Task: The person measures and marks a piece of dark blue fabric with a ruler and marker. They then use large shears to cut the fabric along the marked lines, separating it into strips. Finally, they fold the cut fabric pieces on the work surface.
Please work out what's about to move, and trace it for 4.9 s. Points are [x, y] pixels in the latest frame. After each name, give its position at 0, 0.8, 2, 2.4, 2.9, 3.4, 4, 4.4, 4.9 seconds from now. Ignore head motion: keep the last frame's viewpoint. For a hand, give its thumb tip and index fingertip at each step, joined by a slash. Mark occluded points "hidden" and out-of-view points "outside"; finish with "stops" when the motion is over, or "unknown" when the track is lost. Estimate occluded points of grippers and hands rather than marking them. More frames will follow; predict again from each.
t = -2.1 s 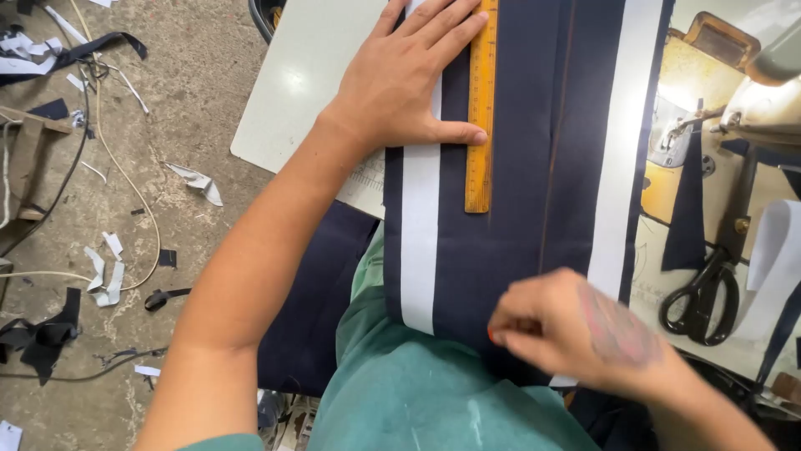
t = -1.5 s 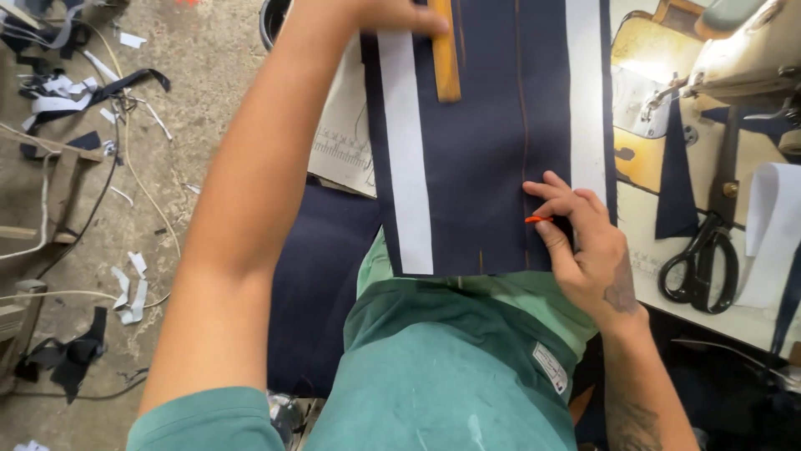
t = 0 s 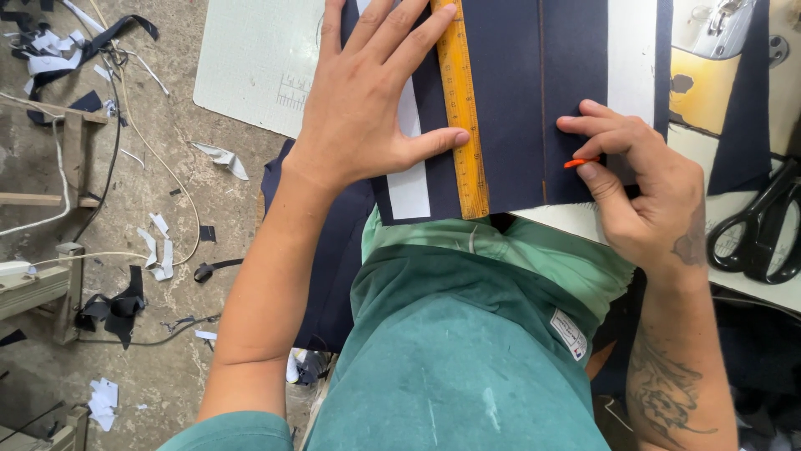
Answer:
yellow wooden ruler: [458, 94] [463, 100] [462, 79] [458, 70] [461, 81] [466, 103] [492, 106] [500, 112] [552, 141]
orange tailor's chalk: [578, 163] [578, 163] [542, 14] [657, 83] [768, 149] outside outside stops
left hand: [475, 133]/[452, 9] [478, 134]/[459, 10] [475, 137]/[461, 12] [472, 141]/[459, 14] [476, 141]/[461, 16] [490, 165]/[452, 58] [502, 204]/[484, 162] [502, 202]/[491, 154] [511, 198]/[509, 148]
right hand: [586, 156]/[583, 160] [586, 156]/[584, 160] [553, 7]/[551, 14] outside [480, 81]/[512, 111] outside [541, 229]/[563, 235] [563, 259]/[577, 267] [592, 235]/[612, 211]

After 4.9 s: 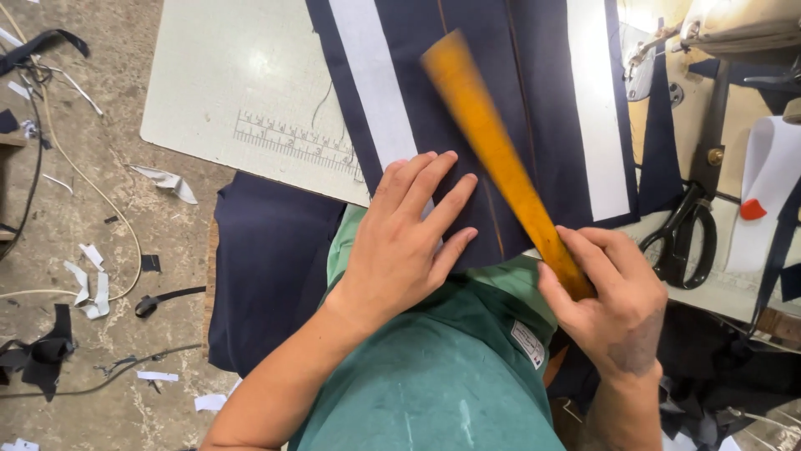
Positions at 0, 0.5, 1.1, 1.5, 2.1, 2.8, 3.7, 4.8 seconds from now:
yellow wooden ruler: [507, 169] [798, 214] hidden hidden hidden hidden hidden hidden
large black shears: [707, 178] [707, 178] [704, 233] [577, 379] [488, 305] [492, 299] [507, 310] [471, 243]
navy fabric panel with white stripe: [507, 113] [463, 125] [446, 128] [451, 134] [447, 143] [454, 138] [457, 129] [462, 116]
left hand: [474, 224]/[471, 178] [467, 246]/[470, 230] [450, 230]/[450, 235] [450, 224]/[450, 240] [456, 237]/[457, 255] [459, 248]/[458, 267] [458, 259]/[456, 280] [464, 297]/[460, 317]
right hand: [547, 254]/[563, 232] [786, 273]/[798, 271] [706, 291]/[700, 266] [606, 419]/[595, 439] [526, 413]/[512, 379] [525, 414]/[512, 387] [550, 421]/[532, 403] [493, 364]/[493, 350]

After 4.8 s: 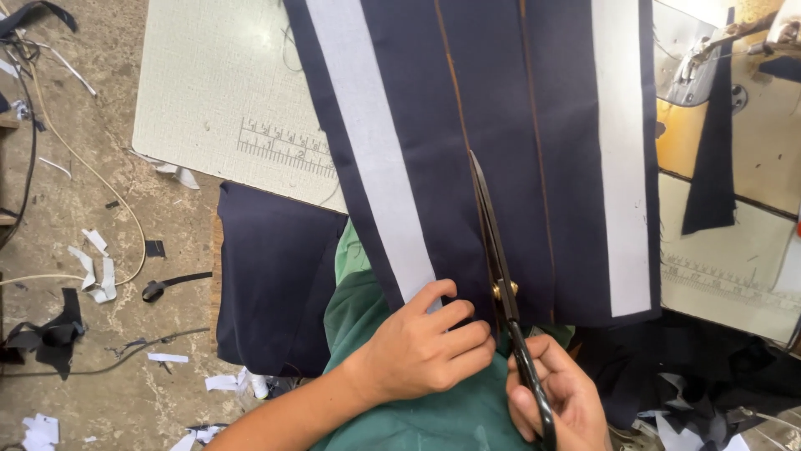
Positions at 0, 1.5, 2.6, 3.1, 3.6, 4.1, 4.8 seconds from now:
large black shears: [507, 296] [516, 303] [480, 213] [471, 186] [458, 142] [446, 81] outside
navy fabric panel with white stripe: [503, 150] [498, 118] [487, 29] outside outside outside outside
left hand: [485, 324]/[481, 344] [449, 378]/[462, 373] [424, 183]/[376, 84] [423, 180]/[376, 87] [423, 183]/[377, 91] [422, 181]/[377, 88] [420, 179]/[375, 83]
right hand: [512, 388]/[511, 370] [548, 406]/[524, 379] [487, 305]/[479, 289] [480, 275]/[471, 266] [467, 230]/[461, 225] [447, 165]/[449, 173] [421, 73]/[434, 91]

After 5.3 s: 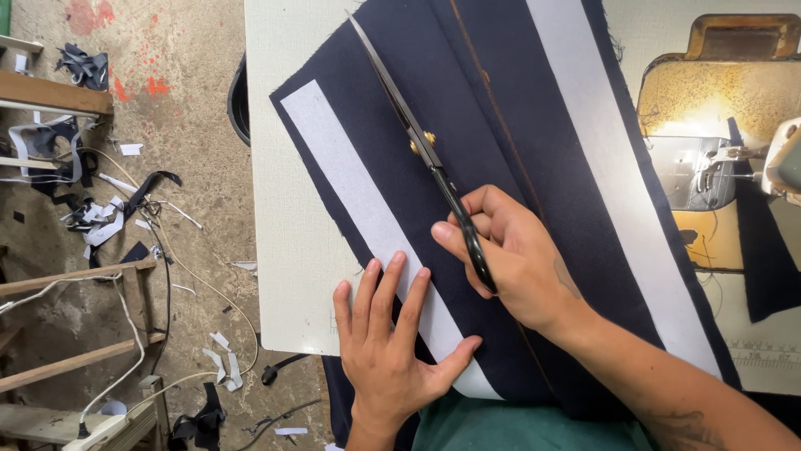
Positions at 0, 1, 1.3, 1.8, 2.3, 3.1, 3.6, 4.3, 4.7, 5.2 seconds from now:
large black shears: [428, 155] [565, 358] [672, 445] [736, 391] outside [659, 445] [651, 436] [622, 406] [630, 402] [647, 425]
navy fabric panel with white stripe: [491, 169] outside outside outside outside outside outside [715, 427] [687, 398] [666, 438]
navy fabric strip with white stripe: hidden [418, 394] [416, 364] [409, 371] stops
left hand: [477, 332]/[423, 271] [414, 406]/[416, 403] [379, 413]/[386, 367] outside/[574, 447] [609, 399]/[587, 377] [609, 399]/[609, 403] [637, 433]/[623, 430] outside outside [589, 356]/[567, 331]
right hand: [435, 229]/[453, 230] outside/[631, 418] outside outside outside outside outside outside outside outside

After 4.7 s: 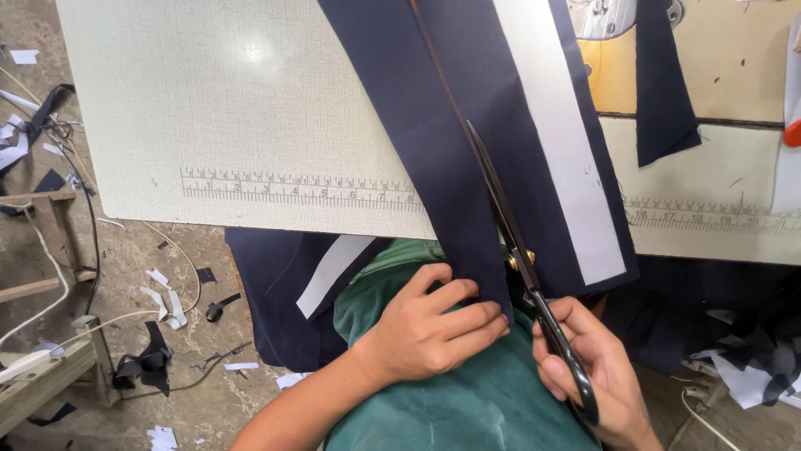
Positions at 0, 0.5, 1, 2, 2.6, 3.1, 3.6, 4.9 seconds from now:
large black shears: [527, 272] [540, 292] [522, 269] [510, 265] [496, 251] [484, 223] [474, 184] [437, 86]
navy fabric panel with white stripe: [507, 138] [451, 147] [422, 152] [493, 139] [442, 123] [452, 59] outside outside
left hand: [505, 311]/[494, 323] [470, 199]/[447, 171] [472, 238]/[466, 231] [507, 308]/[476, 283] [432, 184]/[395, 119] [431, 185]/[395, 116] [429, 182]/[394, 114] [428, 174]/[393, 110]
right hand: [542, 359]/[536, 335] [569, 383]/[552, 355] [539, 359]/[533, 337] [534, 355]/[518, 332] [505, 337]/[504, 318] [496, 310]/[492, 294] [494, 271]/[492, 260] [456, 173]/[461, 175]

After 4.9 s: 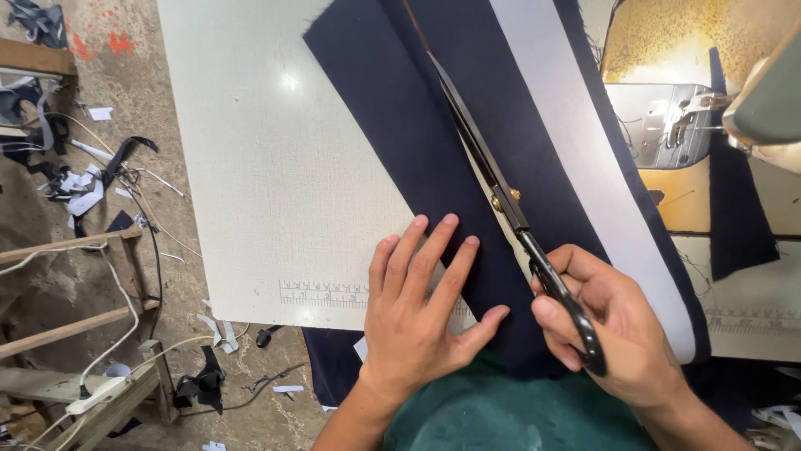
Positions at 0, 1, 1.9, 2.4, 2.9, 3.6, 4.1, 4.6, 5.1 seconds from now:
large black shears: [512, 213] [475, 158] [578, 301] [664, 352] [651, 357] [632, 365] [577, 356] [568, 340] [546, 346]
navy fabric panel with white stripe: [532, 157] [556, 142] [506, 145] [416, 194] [427, 232] [424, 252] [399, 268] [393, 268] [423, 259]
plain navy fabric strip: hidden [419, 165] [344, 165] [309, 286] stops
left hand: [508, 302]/[474, 242] [508, 303]/[473, 243] [556, 321]/[518, 255] [466, 208]/[405, 140] [517, 336]/[504, 348] [414, 370]/[430, 364] [413, 383]/[422, 379] [409, 385]/[424, 376] [429, 392]/[442, 384]
right hand: [535, 302]/[537, 295] [489, 239]/[504, 236] [640, 416]/[632, 382] outside/[691, 428] unknown

